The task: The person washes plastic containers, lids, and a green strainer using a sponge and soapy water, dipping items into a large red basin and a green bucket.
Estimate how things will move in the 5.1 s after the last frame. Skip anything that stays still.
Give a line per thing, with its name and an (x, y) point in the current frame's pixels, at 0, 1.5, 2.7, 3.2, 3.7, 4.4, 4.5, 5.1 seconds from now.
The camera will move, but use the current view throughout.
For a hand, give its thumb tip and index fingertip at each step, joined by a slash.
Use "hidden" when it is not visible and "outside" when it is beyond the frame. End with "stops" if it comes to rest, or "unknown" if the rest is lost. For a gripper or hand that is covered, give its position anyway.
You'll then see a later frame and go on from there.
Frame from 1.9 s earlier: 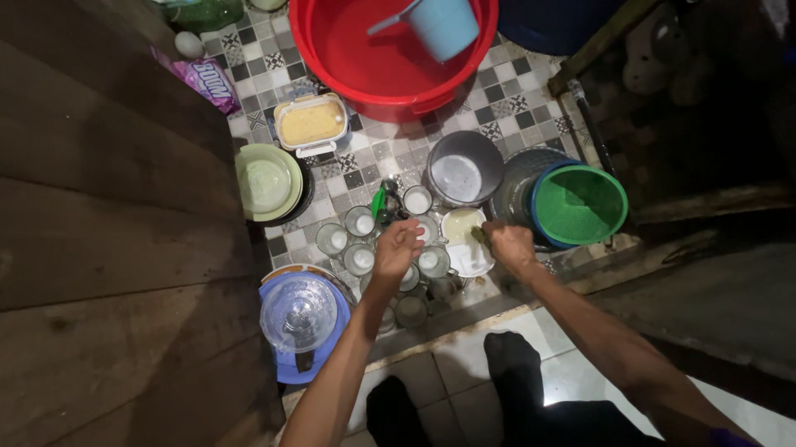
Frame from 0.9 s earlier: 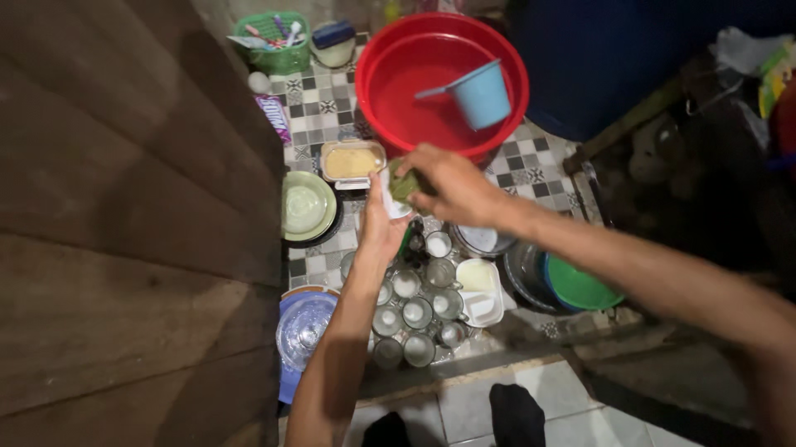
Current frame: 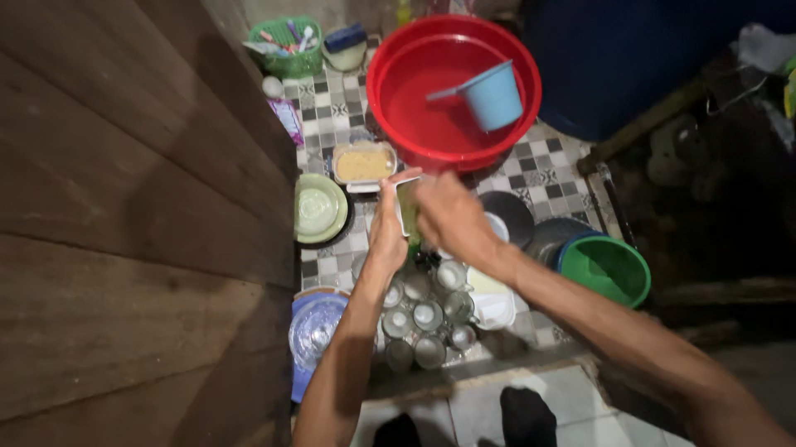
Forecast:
green mesh scrubber: (409, 205) (457, 203) (451, 198) (416, 196) (433, 207) (454, 201) (453, 205) (489, 205)
small white plastic insert cup: (403, 202) (438, 192) (416, 199) (402, 198) (421, 218) (328, 213) (323, 205) (315, 209)
left hand: (381, 183)/(415, 173) (421, 187)/(434, 192) (406, 186)/(421, 175) (385, 188)/(431, 181) (407, 199)/(412, 191) (322, 216)/(310, 211) (318, 210)/(305, 208) (385, 203)/(380, 196)
right hand: (423, 223)/(419, 211) (444, 168)/(436, 174) (430, 191)/(437, 187) (412, 195)/(416, 186) (439, 188)/(437, 191) (468, 176)/(464, 181) (470, 178)/(463, 184) (508, 170)/(487, 186)

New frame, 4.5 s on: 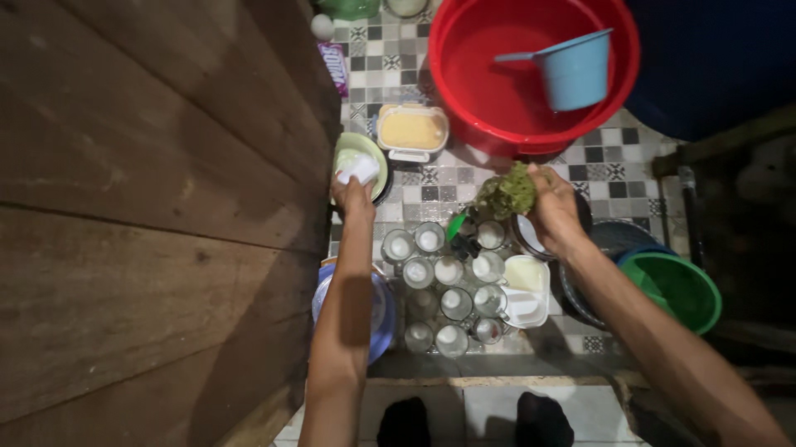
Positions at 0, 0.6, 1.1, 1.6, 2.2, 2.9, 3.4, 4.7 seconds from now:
green mesh scrubber: (507, 194) (549, 199) (635, 219) (646, 217) (561, 213) (505, 202) (496, 204) (532, 214)
small white plastic insert cup: (524, 305) (524, 305) hidden hidden (563, 230) (498, 212) (484, 212) (515, 214)
left hand: (354, 174)/(340, 169) (428, 179)/(423, 171) (532, 311)/(533, 303) (546, 284)/(540, 289) (528, 215)/(537, 186) (474, 190)/(504, 183) (453, 180)/(498, 178) (512, 226)/(516, 212)
right hand: (533, 166)/(522, 171) (580, 164)/(550, 177) (670, 185)/(645, 190) (686, 186)/(653, 189) (589, 183)/(575, 189) (503, 216)/(504, 197) (490, 229)/(479, 201) (539, 178)/(532, 196)

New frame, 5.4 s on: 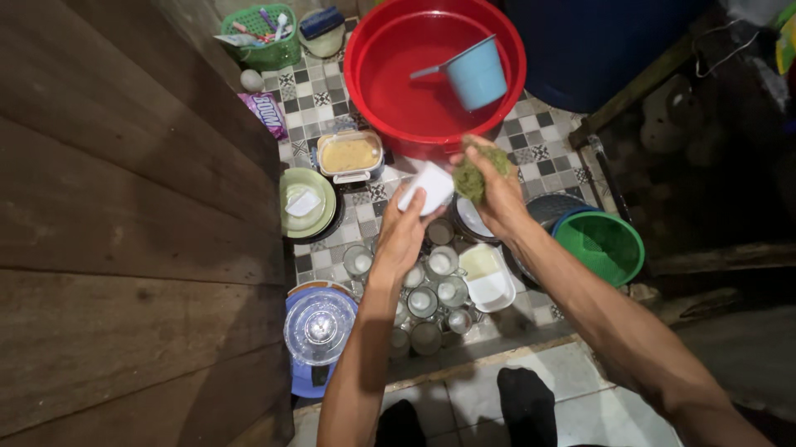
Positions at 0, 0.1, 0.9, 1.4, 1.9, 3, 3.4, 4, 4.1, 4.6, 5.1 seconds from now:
green mesh scrubber: (479, 174) (456, 198) (429, 209) (450, 197) (469, 195) (486, 280) (502, 280) (498, 263) (488, 255) (469, 201) (473, 205)
small white plastic insert cup: (427, 189) (426, 192) (419, 211) (437, 217) (317, 213) (307, 205) stops
white half-size plastic insert tray: (491, 292) (491, 292) (491, 292) (491, 292) (491, 292) (491, 292) (481, 282) (467, 244) (457, 233) (400, 215) (401, 211)
left hand: (425, 199)/(430, 187) (426, 194)/(433, 183) (418, 190)/(430, 191) (423, 210)/(434, 205) (335, 213)/(326, 207) (415, 229)/(410, 216) (425, 231)/(418, 214) (461, 239)/(453, 232) (466, 244)/(456, 219) (368, 207)/(391, 196) (365, 205)/(392, 191)
right hand: (467, 155)/(465, 140) (459, 170)/(443, 168) (425, 228)/(415, 176) (439, 177)/(435, 188) (464, 170)/(464, 175) (484, 282)/(485, 277) (503, 289)/(495, 278) (486, 268)/(477, 255) (473, 262)/(465, 251) (466, 209)/(474, 186) (467, 200)/(462, 205)

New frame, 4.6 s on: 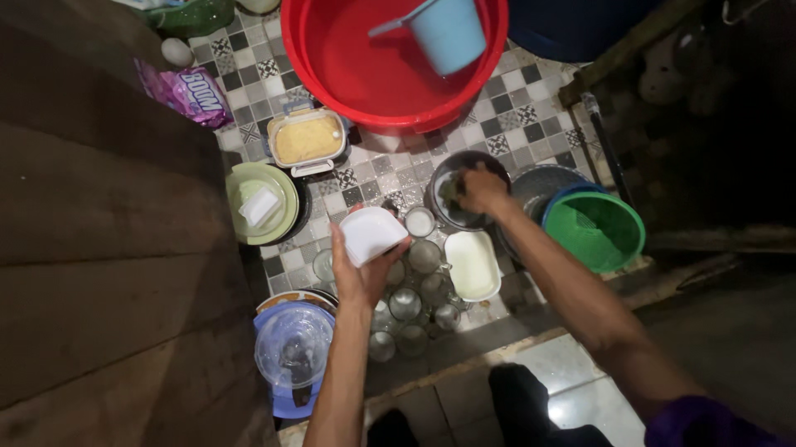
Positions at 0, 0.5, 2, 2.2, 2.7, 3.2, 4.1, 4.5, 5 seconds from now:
green mesh scrubber: (454, 189) (458, 191) (394, 238) (384, 239) (401, 242) (435, 210) (437, 199) (429, 215) (416, 227)
white half-size plastic insert tray: (372, 235) (371, 231) (385, 273) (383, 276) (391, 254) (404, 261) (405, 271) (415, 259) (391, 246)
left hand: (333, 226)/(360, 205) (328, 224)/(361, 200) (371, 237)/(390, 208) (367, 230)/(388, 211) (357, 226)/(396, 216) (398, 255)/(395, 240) (400, 263)/(401, 244) (406, 255)/(403, 229) (415, 262)/(401, 224)
right hand: (451, 198)/(459, 170) (452, 187)/(447, 191) (415, 256)/(408, 245) (404, 264)/(396, 250) (378, 277)/(374, 254) (447, 174)/(431, 189) (409, 205)/(426, 204) (412, 189)/(407, 199) (408, 220)/(408, 199)

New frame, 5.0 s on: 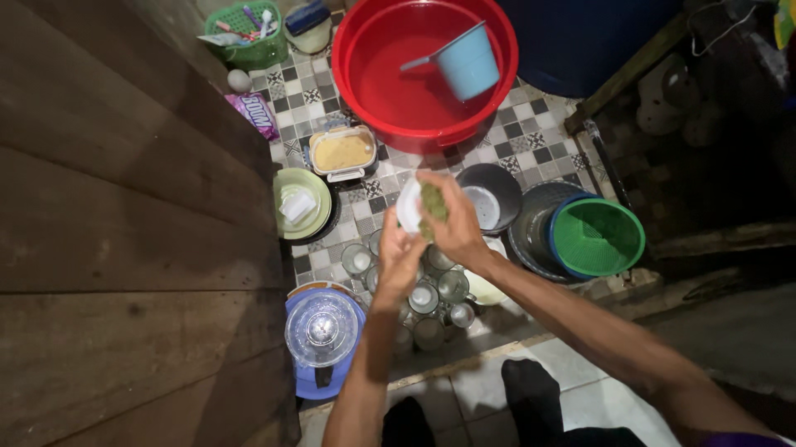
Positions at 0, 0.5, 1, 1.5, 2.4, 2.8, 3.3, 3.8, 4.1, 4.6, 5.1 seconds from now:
green mesh scrubber: (432, 205) (457, 191) (434, 211) (440, 203) (430, 238) (429, 225) (404, 255) (423, 212) (439, 204) (474, 215) (506, 279)
white half-size plastic insert tray: (412, 207) (410, 212) (415, 233) (433, 234) (420, 251) (408, 239) (389, 232) (362, 220) (299, 201) (292, 197) (292, 197)
left hand: (430, 234)/(419, 202) (408, 211)/(408, 201) (417, 221)/(423, 210) (402, 225)/(417, 214) (385, 240)/(416, 219) (365, 238)/(404, 214) (357, 228)/(388, 208) (355, 233)/(356, 219) (306, 214)/(286, 206) (446, 223)/(447, 209) (484, 244)/(485, 243)
right hand: (425, 197)/(426, 182) (433, 200)/(432, 194) (414, 210)/(411, 197) (437, 199)/(436, 193) (416, 213)/(413, 232) (415, 225)/(420, 237) (399, 259)/(392, 246) (433, 201)/(433, 190) (445, 188)/(443, 178) (483, 202)/(466, 197) (505, 274)/(514, 282)

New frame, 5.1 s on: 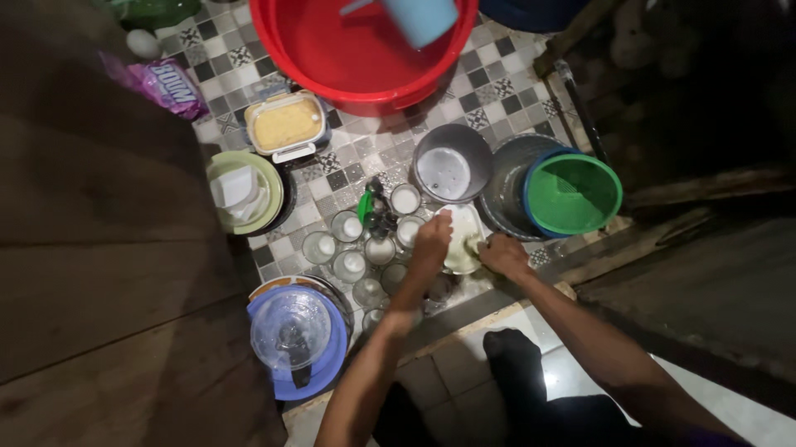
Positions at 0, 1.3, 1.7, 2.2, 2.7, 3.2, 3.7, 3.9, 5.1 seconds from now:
green mesh scrubber: (479, 247) (530, 279) (507, 282) (444, 146) (423, 175) (415, 172) (379, 178) (368, 183) (381, 210)
white oblong plastic lunch box: (461, 238) (516, 226) (453, 239) (369, 227) (353, 224) (369, 200) (399, 219) (394, 217) (365, 217)
left hand: (451, 220)/(453, 217) (479, 230)/(475, 218) (443, 237)/(431, 206) (353, 240)/(343, 211) (341, 237)/(327, 214) (338, 199)/(341, 187) (381, 223)/(351, 178) (378, 229)/(344, 174) (325, 212)/(323, 187)
right hand: (478, 243)/(488, 248) (517, 252)/(504, 258) (483, 267)/(479, 262) (442, 145)/(451, 148) (426, 170)/(423, 158) (416, 155)/(402, 156) (379, 184)/(395, 178) (369, 201)/(376, 190) (403, 221)/(394, 201)

